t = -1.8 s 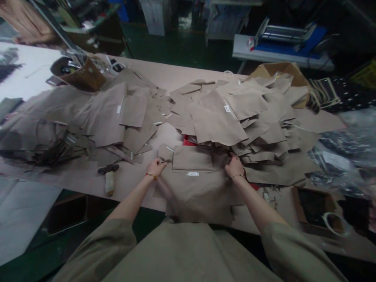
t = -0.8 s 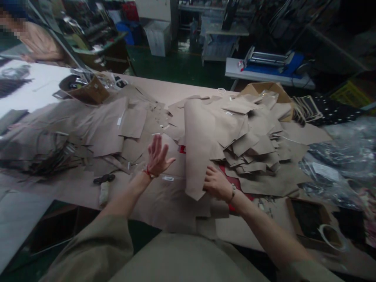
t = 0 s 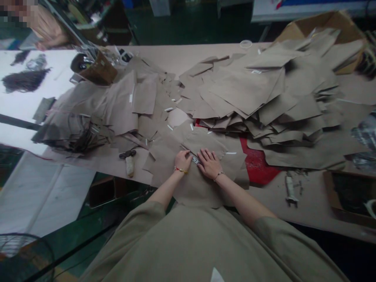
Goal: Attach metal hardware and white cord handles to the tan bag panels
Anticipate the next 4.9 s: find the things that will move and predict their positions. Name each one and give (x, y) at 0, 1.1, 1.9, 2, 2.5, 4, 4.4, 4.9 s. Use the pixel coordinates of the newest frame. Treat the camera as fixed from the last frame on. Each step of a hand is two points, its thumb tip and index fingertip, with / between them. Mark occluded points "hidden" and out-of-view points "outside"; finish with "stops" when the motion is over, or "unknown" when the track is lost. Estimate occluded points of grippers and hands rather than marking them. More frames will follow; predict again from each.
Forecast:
tan bag panel with pocket: (199, 168) (198, 168) (203, 165) (204, 166) (200, 175) (204, 162) (209, 160) (209, 160)
tan bag panel with pocket: (246, 88) (246, 88) (246, 88) (246, 88) (246, 88) (246, 88) (246, 88) (255, 85)
left hand: (191, 156)/(189, 152) (192, 158)/(193, 159) (210, 136)/(215, 128) (223, 156)/(232, 147) (154, 166)/(157, 165) (182, 133)/(185, 130) (181, 127)/(185, 122) (260, 80)/(274, 52)
right hand: (198, 164)/(197, 154) (199, 165)/(198, 154) (233, 154)/(235, 151) (233, 154)/(232, 153) (226, 153)/(230, 152) (232, 136)/(232, 134) (242, 110)/(241, 102) (291, 62)/(283, 76)

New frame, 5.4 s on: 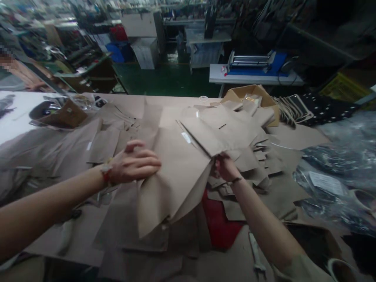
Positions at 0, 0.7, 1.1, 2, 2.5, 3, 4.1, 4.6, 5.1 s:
tan bag panel with pocket: (175, 172) (98, 228) (87, 235) (101, 198) (79, 212) (86, 225) outside (123, 231) (108, 236)
tan bag panel with pocket: (211, 125) (211, 125) (211, 125) (170, 137) (134, 155) (102, 198) hidden hidden hidden
left hand: (145, 167)/(157, 174) (82, 258)/(92, 232) (73, 247)/(81, 230) (102, 207)/(106, 203) (63, 231)/(73, 221) (58, 243)/(70, 225) outside (118, 203)/(118, 205) (98, 226)/(112, 226)
right hand: (210, 154)/(206, 155) (94, 253)/(98, 240) (93, 256)/(93, 234) (187, 140)/(192, 137) (140, 173)/(143, 174) (102, 220)/(113, 201) outside (105, 227)/(116, 217) unknown

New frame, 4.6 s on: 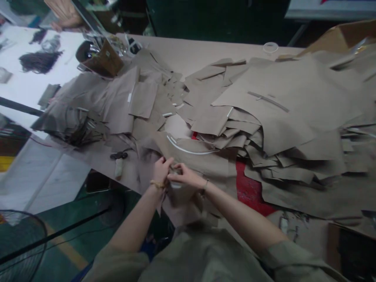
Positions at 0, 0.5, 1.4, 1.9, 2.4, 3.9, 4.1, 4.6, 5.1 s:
tan bag panel with pocket: (173, 184) (160, 199) (140, 186) (158, 198) (149, 197) (240, 225) outside outside hidden
tan bag panel with zipper slit: (273, 106) (273, 106) (273, 106) (273, 106) (273, 106) (273, 106) (281, 102) (279, 168) (229, 203)
left hand: (173, 159)/(171, 161) (161, 177)/(173, 180) unknown

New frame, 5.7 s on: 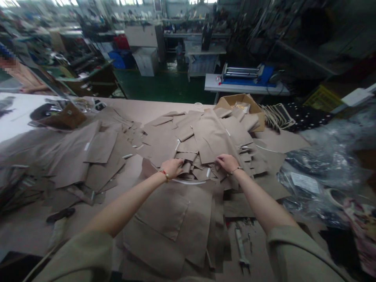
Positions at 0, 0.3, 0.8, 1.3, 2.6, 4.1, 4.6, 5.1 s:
tan bag panel with pocket: (213, 139) (225, 141) (180, 176) (101, 246) (122, 234) hidden hidden hidden
stack of tan bag panels: (173, 233) (173, 233) (173, 233) (173, 233) (173, 233) (122, 222) outside hidden
left hand: (184, 169)/(184, 163) (213, 150)/(204, 148) (145, 201)/(147, 197) (108, 252)/(109, 253) (132, 226)/(142, 214) outside unknown
right hand: (216, 159)/(216, 159) (233, 156)/(234, 151) (204, 174)/(210, 166) (154, 214)/(156, 208) (170, 200)/(175, 185) unknown

